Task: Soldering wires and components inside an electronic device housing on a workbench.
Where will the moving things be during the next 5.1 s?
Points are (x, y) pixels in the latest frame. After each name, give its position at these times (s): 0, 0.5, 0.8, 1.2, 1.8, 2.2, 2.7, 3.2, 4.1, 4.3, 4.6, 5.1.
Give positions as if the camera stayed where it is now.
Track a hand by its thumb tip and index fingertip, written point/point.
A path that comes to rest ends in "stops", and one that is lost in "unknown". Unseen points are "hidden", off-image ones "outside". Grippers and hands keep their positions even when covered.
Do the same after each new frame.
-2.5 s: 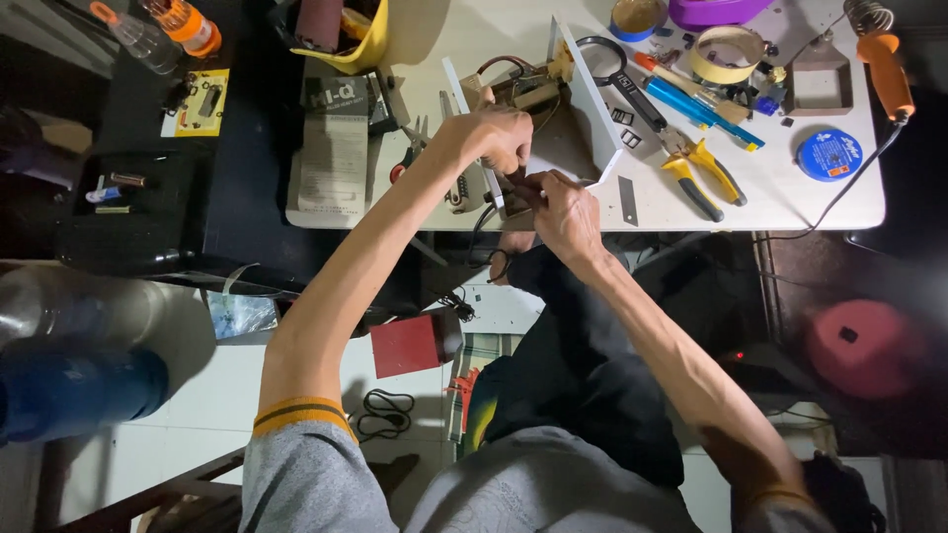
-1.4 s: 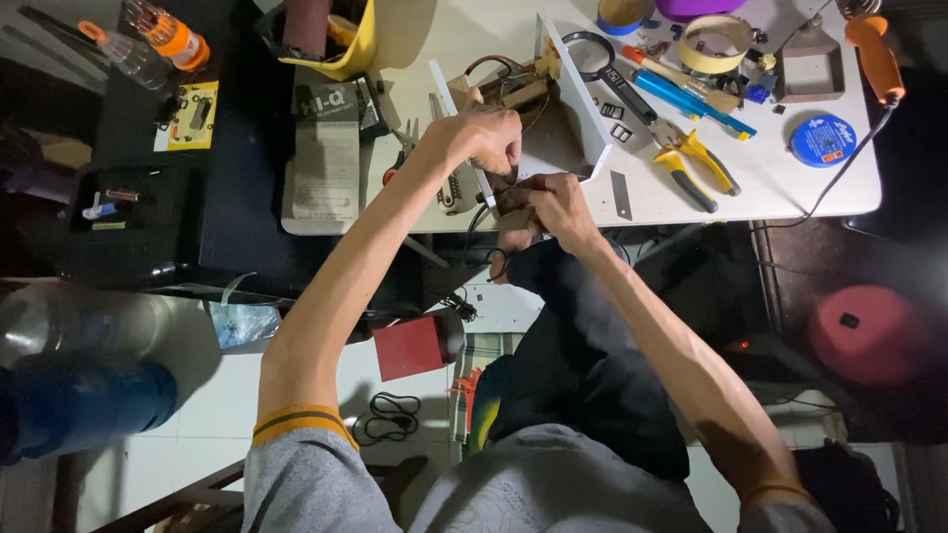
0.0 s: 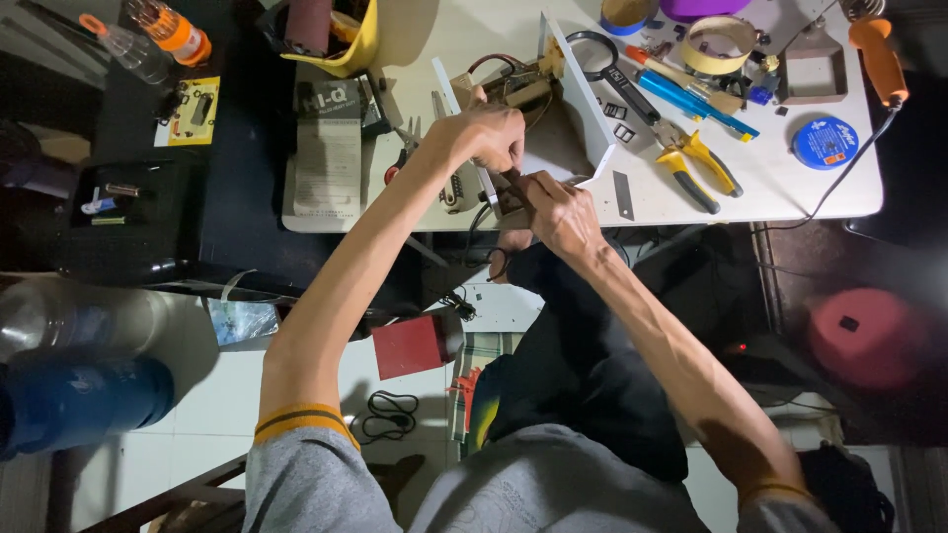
small red spool of solder wire: hidden hidden hidden (404, 196) (400, 199) (442, 266) (519, 314) (512, 304) (501, 295) (514, 299) (501, 283) (474, 282)
thin yellow wire with black sleeve: (515, 172) (520, 175) (523, 152) stops
left hand: (506, 165)/(509, 171) (512, 166)/(517, 168) (524, 139)/(527, 139) (425, 196)/(400, 167) (409, 203)/(397, 178) (463, 263)/(441, 240) (547, 311)/(527, 297) (528, 283)/(538, 290) (523, 273)/(533, 272) (537, 278)/(542, 269) (511, 275)/(510, 279) (483, 260)/(493, 265)
right hand: (539, 191)/(530, 190) (536, 198)/(528, 190) (555, 241)/(556, 237) (563, 257)/(562, 250) (569, 262)/(568, 256) (553, 271)/(560, 254) (538, 283)/(540, 275) (549, 261)/(557, 245) (573, 241)/(576, 239) (572, 244)/(571, 246) (576, 256)/(575, 261) (572, 284)/(567, 290)

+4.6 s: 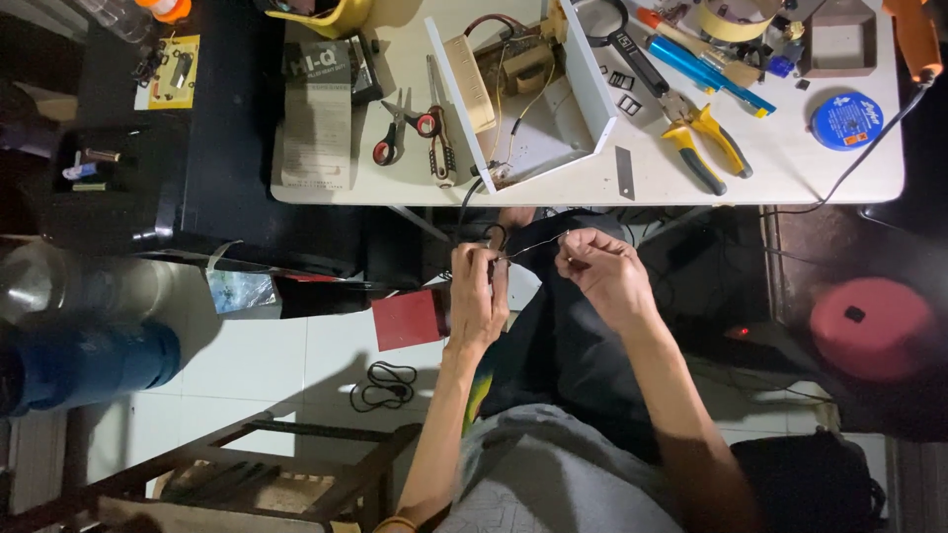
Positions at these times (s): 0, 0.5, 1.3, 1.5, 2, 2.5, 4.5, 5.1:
orange-handled soldering iron: (915, 28) (915, 28) (915, 28) (915, 28) (915, 28) (915, 28) (946, 61) (637, 219)
small red spool of solder wire: (489, 268) (459, 267) (514, 296) (522, 288) (496, 284) (499, 274) hidden (479, 227)
left hand: (500, 259)/(498, 264) (469, 244)/(479, 249) (510, 274)/(526, 278) (514, 267)/(538, 268) (506, 259)/(521, 262) (541, 256)/(540, 252) (515, 207)/(518, 215) (505, 204)/(503, 195)
right hand: (569, 241)/(568, 247) (563, 270)/(559, 276) (535, 252)/(534, 257) (525, 253)/(529, 260) (531, 234)/(531, 239) (539, 229)/(539, 228) (914, 82)/outside (647, 218)/(640, 205)

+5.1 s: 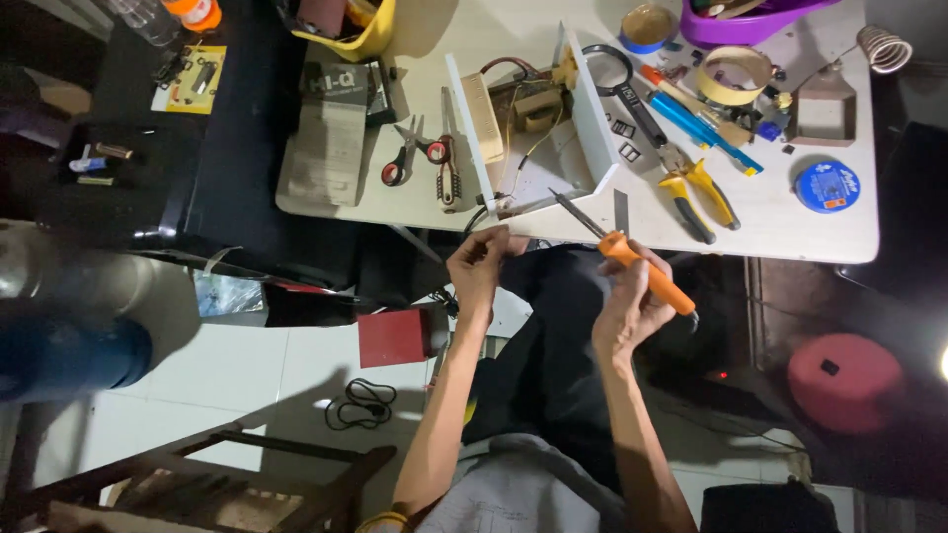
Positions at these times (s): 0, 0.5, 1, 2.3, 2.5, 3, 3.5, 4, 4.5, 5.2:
orange-handled soldering iron: (634, 261) (617, 242) (618, 251) (607, 246) stops
left hand: (508, 234)/(506, 225) (497, 232)/(506, 231) (506, 227)/(510, 226) (507, 224)/(513, 231) (510, 222)/(513, 232) (513, 218)/(515, 227) stops
right hand: (643, 260)/(638, 247) (611, 230)/(612, 228) (613, 237)/(613, 237) (599, 235)/(601, 233) stops

